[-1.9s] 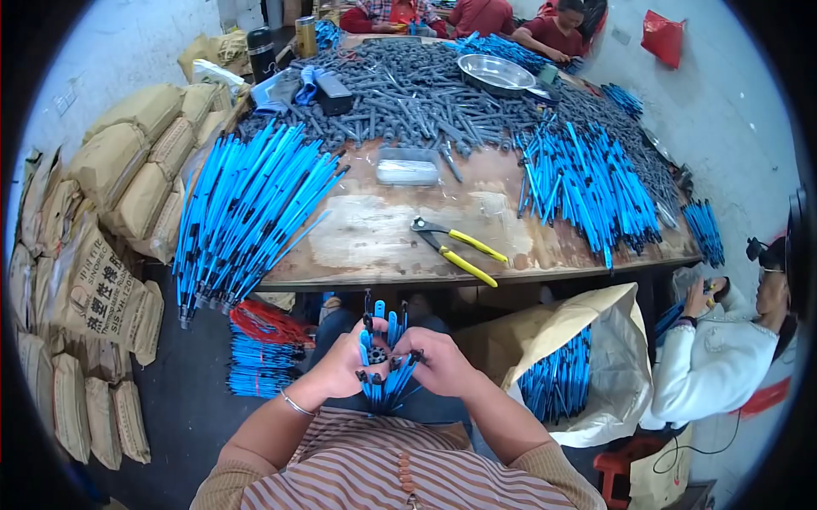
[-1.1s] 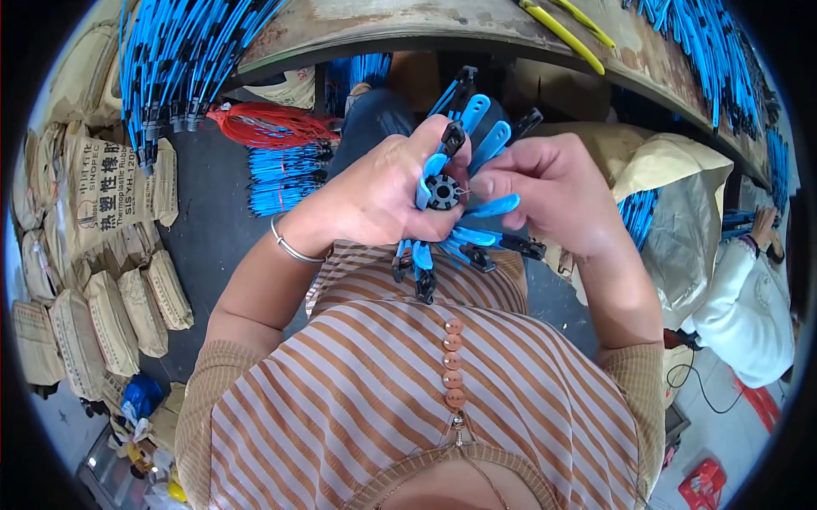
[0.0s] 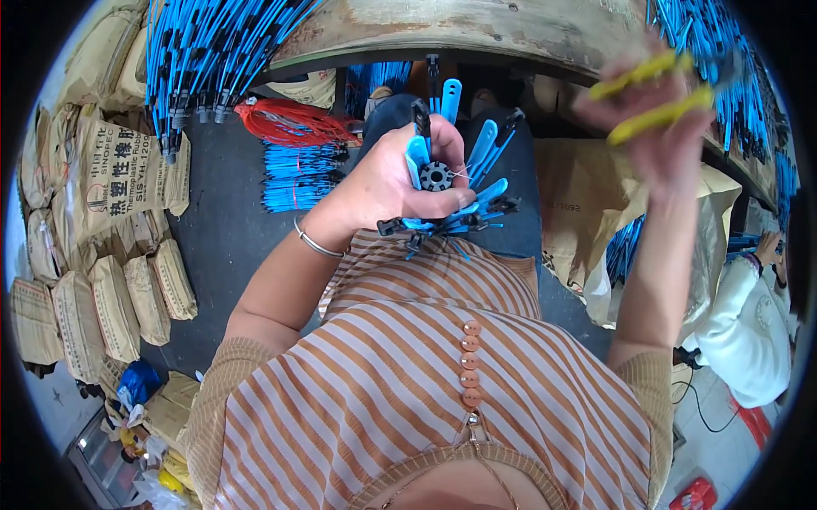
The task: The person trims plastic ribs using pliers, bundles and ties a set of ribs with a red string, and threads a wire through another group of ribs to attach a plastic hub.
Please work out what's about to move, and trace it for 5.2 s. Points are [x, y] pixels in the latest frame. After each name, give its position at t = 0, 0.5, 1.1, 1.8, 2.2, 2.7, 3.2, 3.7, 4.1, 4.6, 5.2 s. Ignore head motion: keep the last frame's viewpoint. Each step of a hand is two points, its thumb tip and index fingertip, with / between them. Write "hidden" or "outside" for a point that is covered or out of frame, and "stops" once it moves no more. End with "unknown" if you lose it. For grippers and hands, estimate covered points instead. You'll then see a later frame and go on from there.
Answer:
blue rib assembly with gray hub: [438, 176] [456, 186] [471, 190] [459, 218] [456, 218] [453, 201] [450, 199] [462, 214] [461, 201] [474, 225] [472, 224]
yellow-handled pliers: [664, 92] [561, 189] [547, 194] [524, 264] [526, 261] [544, 223] [531, 246] [531, 228] [516, 219] [564, 241] [558, 242]
left hand: [466, 202]/[457, 165] [479, 222]/[484, 176] [495, 230]/[500, 178] [467, 264]/[486, 218] [467, 261]/[486, 215] [477, 239]/[483, 191] [472, 242]/[481, 199] [475, 252]/[487, 211] [475, 236]/[480, 199] [488, 260]/[498, 225] [482, 268]/[494, 229]
right hand: [667, 84]/[633, 37] [560, 190]/[558, 169] [548, 194]/[547, 181] [544, 324]/[502, 282] [557, 320]/[514, 278] [568, 248]/[560, 194] [550, 304]/[514, 236] [562, 253]/[536, 201] [538, 237]/[521, 203] [600, 265]/[581, 244] [595, 262]/[576, 245]

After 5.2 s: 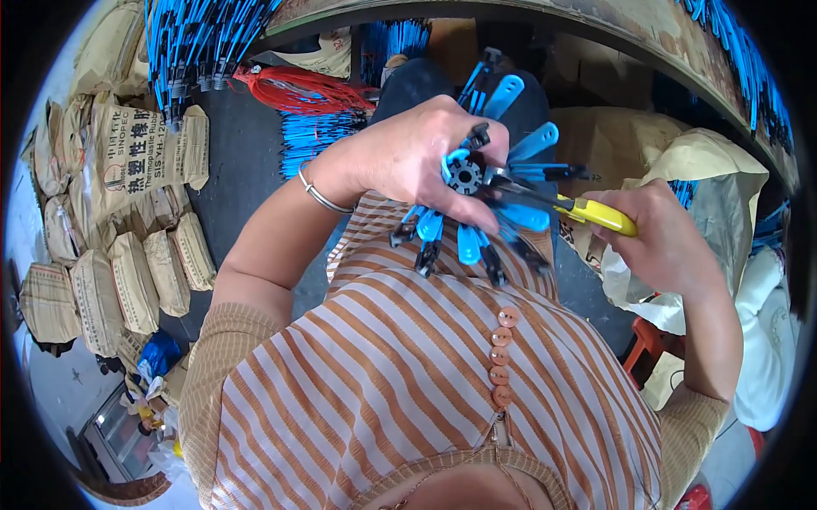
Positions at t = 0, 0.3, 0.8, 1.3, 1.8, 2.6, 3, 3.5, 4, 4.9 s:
blue rib assembly with gray hub: [466, 177] [459, 178] [463, 143] [243, 8] outside hidden hidden hidden hidden hidden
yellow-handled pliers: [568, 205] [557, 199] [546, 188] [649, 70] outside outside outside stops
red string: hidden hidden hidden hidden hidden hidden hidden [219, 108] [321, 127] [302, 123]
left hand: [478, 225]/[490, 183] [478, 229]/[489, 179] [478, 193]/[484, 152] outside unknown
right hand: [608, 228]/[587, 207] [598, 227]/[580, 217] [580, 207]/[567, 192] [657, 112]/[660, 89] outside outside [343, 58]/[333, 15] [372, 130]/[364, 103] [339, 84]/[343, 77] [333, 148]/[334, 147]

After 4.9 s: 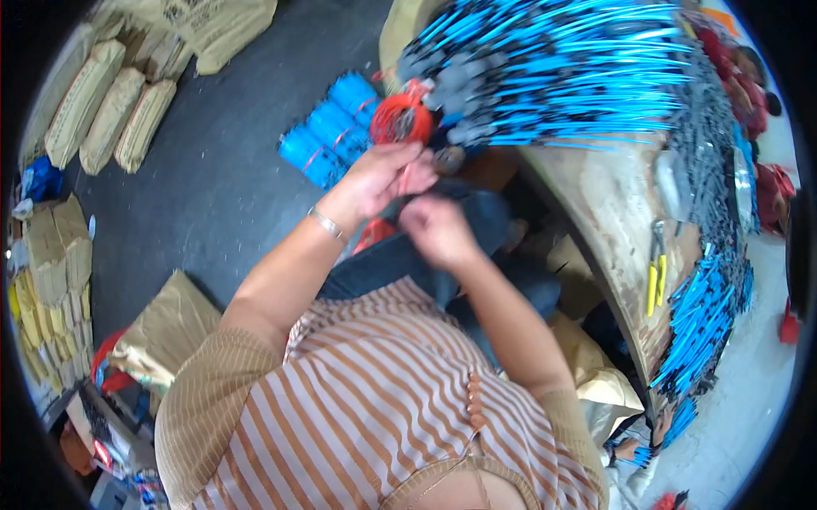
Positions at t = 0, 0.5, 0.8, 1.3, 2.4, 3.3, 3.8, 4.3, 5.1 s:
large bundle of blue rib assemblies: [549, 74] [549, 74] [549, 74] [549, 74] [590, 127] [563, 115] [593, 142] [689, 85] [524, 229]
red string: [406, 178] [181, 180] [326, 179] [581, 64] [603, 123] [585, 104] [607, 135] [660, 182] [561, 317]
left hand: [418, 147]/[429, 152] [45, 186]/[54, 152] [350, 209]/[375, 224] outside [536, 10]/[509, 25] [521, 44]/[526, 60] [595, 73]/[604, 95] [616, 24]/[622, 25] [570, 172]/[569, 177]
right hand: [407, 221]/[407, 220] [346, 299]/[350, 288] [365, 305]/[344, 253] [635, 179]/[617, 162] [642, 188]/[624, 193] [623, 170]/[608, 173] [634, 175]/[614, 176] [741, 203]/[727, 183] [603, 353]/[599, 339]

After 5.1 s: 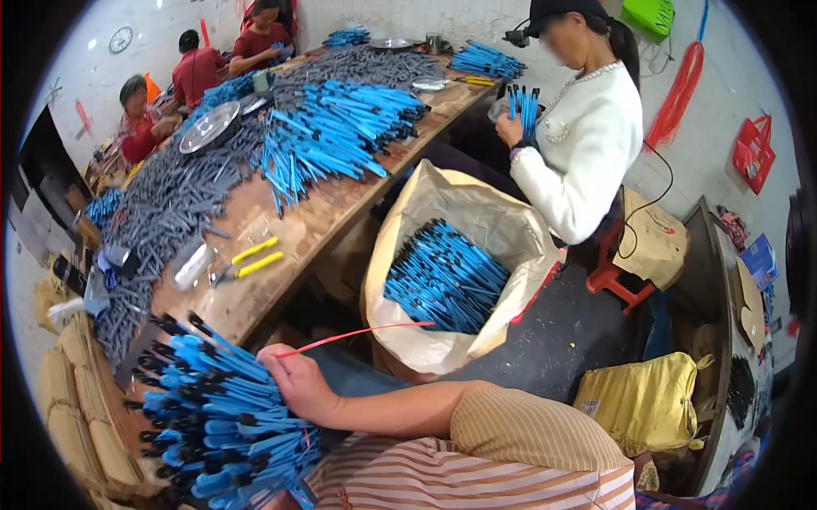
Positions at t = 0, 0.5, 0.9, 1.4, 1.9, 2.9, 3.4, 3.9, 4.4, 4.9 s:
large bundle of blue rib assemblies: [227, 418] [286, 454] [281, 448] [305, 448] [309, 442] [316, 434] [316, 433] [316, 434] [308, 423] [306, 355]
red string: [313, 347] [234, 399] [229, 364] [218, 320] [240, 370] [261, 354] [268, 347] [287, 336] [300, 371] [218, 397]
left hand: [214, 355]/[224, 347] [239, 398]/[250, 400] [239, 380]/[251, 382] [259, 364]/[279, 364] [248, 366]/[277, 364] [258, 379]/[257, 373] [254, 369]/[256, 368] [242, 372]/[251, 379] [215, 376]/[239, 395] [223, 369]/[239, 371]
right hand: [267, 356]/[264, 358] [291, 378]/[295, 387] [265, 393]/[275, 397] [233, 342]/[234, 354] [253, 352]/[262, 352] [264, 349]/[262, 356] [317, 281]/[311, 297] [345, 251]/[333, 260] [414, 317]/[415, 330] [363, 442]/[347, 439]

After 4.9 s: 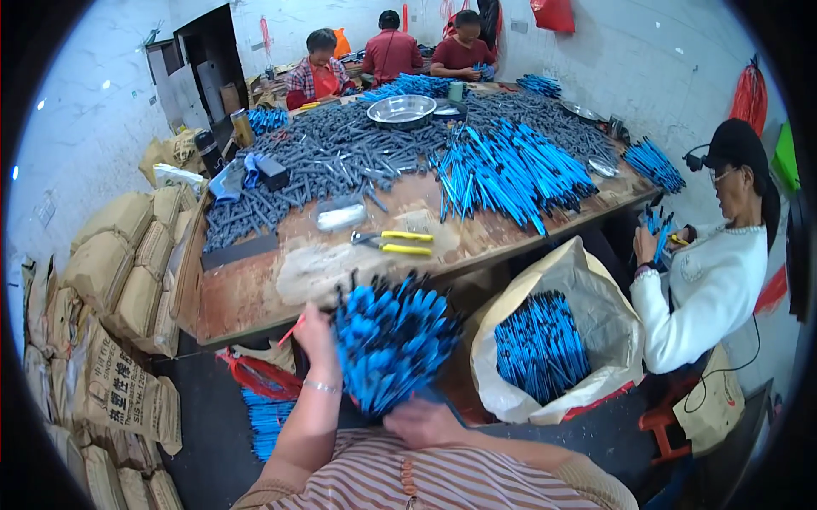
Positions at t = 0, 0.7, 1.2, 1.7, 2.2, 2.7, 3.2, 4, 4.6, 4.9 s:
large bundle of blue rib assemblies: [393, 342] [359, 399] [363, 395] [350, 387] [347, 382] [352, 383] [355, 381] [364, 396] [368, 395] [371, 395]
red string: [294, 330] [328, 424] [304, 344] [334, 374] [356, 413] [354, 381] [346, 354] [350, 394] [352, 393] [354, 366]
left hand: [308, 311]/[321, 321] [317, 326]/[320, 337] [330, 331]/[332, 346] [316, 356]/[324, 377] [355, 387]/[354, 385] [335, 364]/[340, 361] [334, 357]/[333, 364] stops
right hand: [397, 435]/[386, 426] [360, 460]/[366, 459] [335, 402]/[342, 407] [343, 375]/[347, 379] [336, 382]/[338, 378] [339, 367]/[345, 372] [353, 367]/[359, 374] [382, 378]/[380, 386] [341, 359]/[348, 371] [355, 344]/[360, 355]

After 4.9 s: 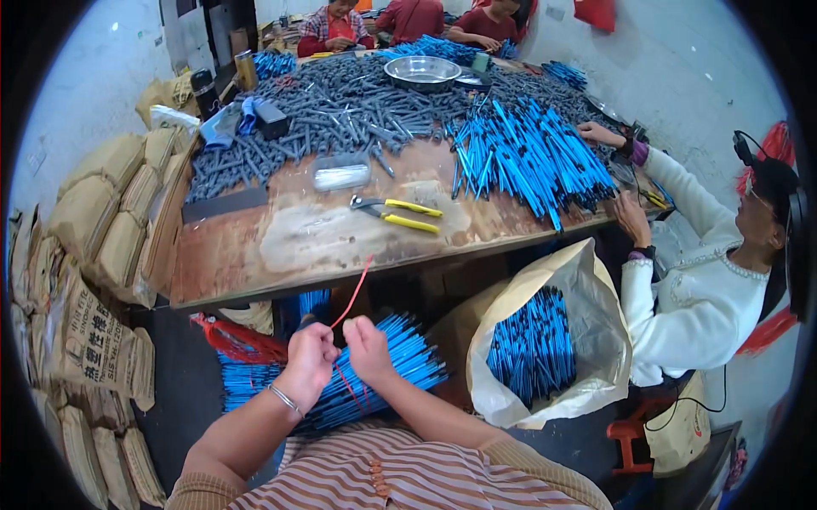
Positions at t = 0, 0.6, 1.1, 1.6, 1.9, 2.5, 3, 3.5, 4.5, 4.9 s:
large bundle of blue rib assemblies: [357, 379] [363, 361] [367, 361] [364, 358] [351, 357] [361, 366] [362, 353] [355, 357] [353, 360] [366, 357]
red string: [342, 344] [345, 347] [352, 330] [371, 359] [422, 333] [368, 388] [360, 346] [356, 344] [371, 364] [372, 365]
left hand: [327, 332]/[321, 338] [340, 342]/[344, 349] [343, 340]/[342, 343] [363, 362]/[362, 372] [366, 365]/[363, 369] [368, 370]/[367, 368] [365, 364]/[357, 374] [371, 368]/[364, 374] stops
right hand: [347, 321]/[350, 332] [353, 312]/[354, 327] [366, 303]/[365, 315] [382, 291]/[378, 308] [349, 346]/[354, 354] [331, 327]/[335, 323] [377, 381]/[377, 377] [373, 374]/[378, 373] [401, 348]/[405, 356] [388, 386]/[385, 389]

